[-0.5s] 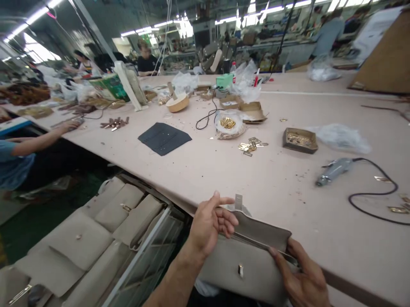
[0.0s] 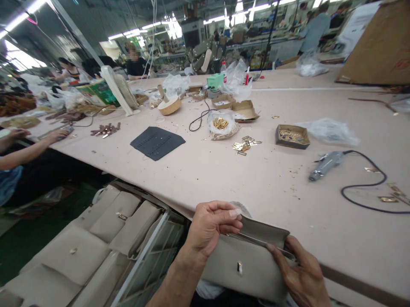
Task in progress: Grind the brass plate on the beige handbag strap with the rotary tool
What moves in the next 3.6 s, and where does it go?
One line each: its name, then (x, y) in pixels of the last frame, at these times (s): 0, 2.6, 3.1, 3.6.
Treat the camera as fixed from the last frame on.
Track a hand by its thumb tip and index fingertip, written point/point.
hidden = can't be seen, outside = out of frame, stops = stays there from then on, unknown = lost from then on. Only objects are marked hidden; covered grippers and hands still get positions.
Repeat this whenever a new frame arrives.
beige handbag: (243, 260) (237, 255) (240, 255) (241, 266)
left hand: (241, 211)/(236, 211) (242, 231)/(243, 225) (258, 248)/(253, 243) (245, 232)/(241, 225)

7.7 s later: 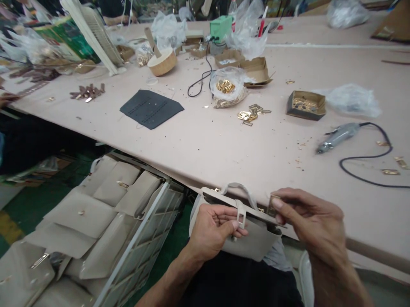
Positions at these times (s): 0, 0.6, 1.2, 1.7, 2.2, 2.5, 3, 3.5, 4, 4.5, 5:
beige handbag: (236, 227) (230, 230) (228, 230) (227, 230) (234, 235) (236, 239) (238, 239) (239, 238) stops
brass slotted plate: (272, 206) (242, 221) (239, 225) (238, 227) (242, 209) (245, 206) (246, 204) (250, 198) (248, 196) stops
left hand: (248, 223)/(246, 218) (247, 223)/(253, 219) (247, 220)/(243, 223) (243, 215)/(234, 214) (246, 208)/(242, 206) (245, 206)/(247, 203) (245, 200)/(249, 202) (259, 204)/(257, 194) (257, 199)/(248, 188) (251, 192)/(249, 191) (259, 194)/(253, 188)
right hand: (275, 201)/(276, 195) (243, 212)/(241, 211) (242, 216)/(240, 215) (249, 233)/(235, 222) (250, 212)/(244, 209) (251, 207)/(244, 203) (249, 201)/(243, 197) (254, 189)/(250, 190) (251, 186)/(248, 186) (252, 188)/(249, 186) (253, 184)/(250, 185)

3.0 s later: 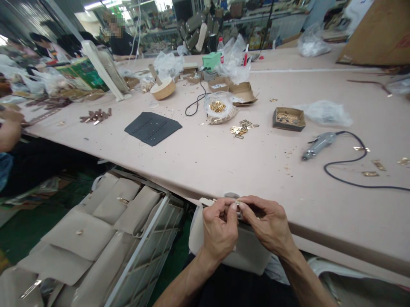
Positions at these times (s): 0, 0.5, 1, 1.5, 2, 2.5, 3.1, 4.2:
beige handbag: (232, 241) (233, 241) (233, 238) (234, 239) (232, 240) (230, 235) (236, 207) (256, 243)
brass slotted plate: (238, 208) (241, 202) (240, 201) (241, 201) (240, 199) (244, 197) (248, 191) (248, 194)
left hand: (236, 204)/(240, 206) (249, 207)/(247, 199) (247, 203)/(240, 195) (242, 197)/(241, 197) (248, 198)/(245, 194) (251, 198)/(245, 193) (250, 195)/(241, 190) (255, 196)/(245, 194)
right hand: (240, 206)/(235, 202) (243, 194)/(241, 196) (241, 191)/(240, 193) (242, 193)/(241, 192) (243, 190)/(242, 191) (248, 188)/(246, 190) (254, 189)/(252, 185) (283, 236)/(283, 228)

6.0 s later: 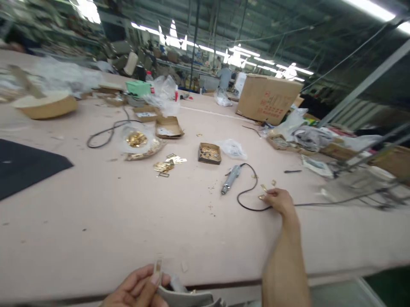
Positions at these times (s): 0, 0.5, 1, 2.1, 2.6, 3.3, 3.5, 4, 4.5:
brass slotted backing plate: hidden hidden hidden hidden hidden (165, 209) (165, 211) (157, 260) (153, 274)
pile of brass plates: (168, 165) (168, 165) (161, 170) (155, 196) stops
right hand: (265, 199)/(269, 196) (186, 184)/(186, 171) (159, 164)/(164, 165) (173, 165)/(169, 161) (175, 176)/(175, 175) (169, 212)/(167, 212) (171, 208)/(168, 208) (152, 258)/(163, 248) (147, 272)/(159, 263)

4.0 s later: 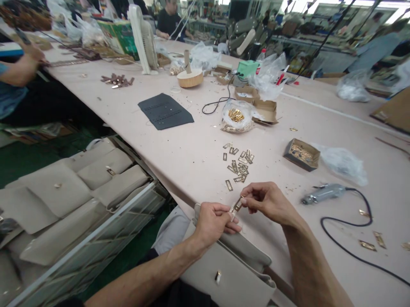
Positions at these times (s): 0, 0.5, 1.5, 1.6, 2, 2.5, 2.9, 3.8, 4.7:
brass slotted backing plate: (238, 205) (232, 211) stops
right hand: (239, 201)/(242, 201) (231, 206)/(234, 208) (233, 208)/(233, 210) (233, 207)/(233, 211) (239, 204)/(235, 208) (236, 205)/(232, 205) (237, 205)/(234, 207) (236, 211)/(231, 208) (238, 212)/(232, 208)

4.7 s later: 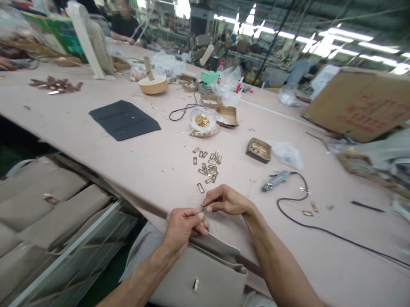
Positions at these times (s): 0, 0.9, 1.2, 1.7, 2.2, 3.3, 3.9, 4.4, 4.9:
beige handbag: (200, 271) (209, 266) stops
grey corded rotary tool: (276, 181) (292, 179) (298, 178) (285, 180) stops

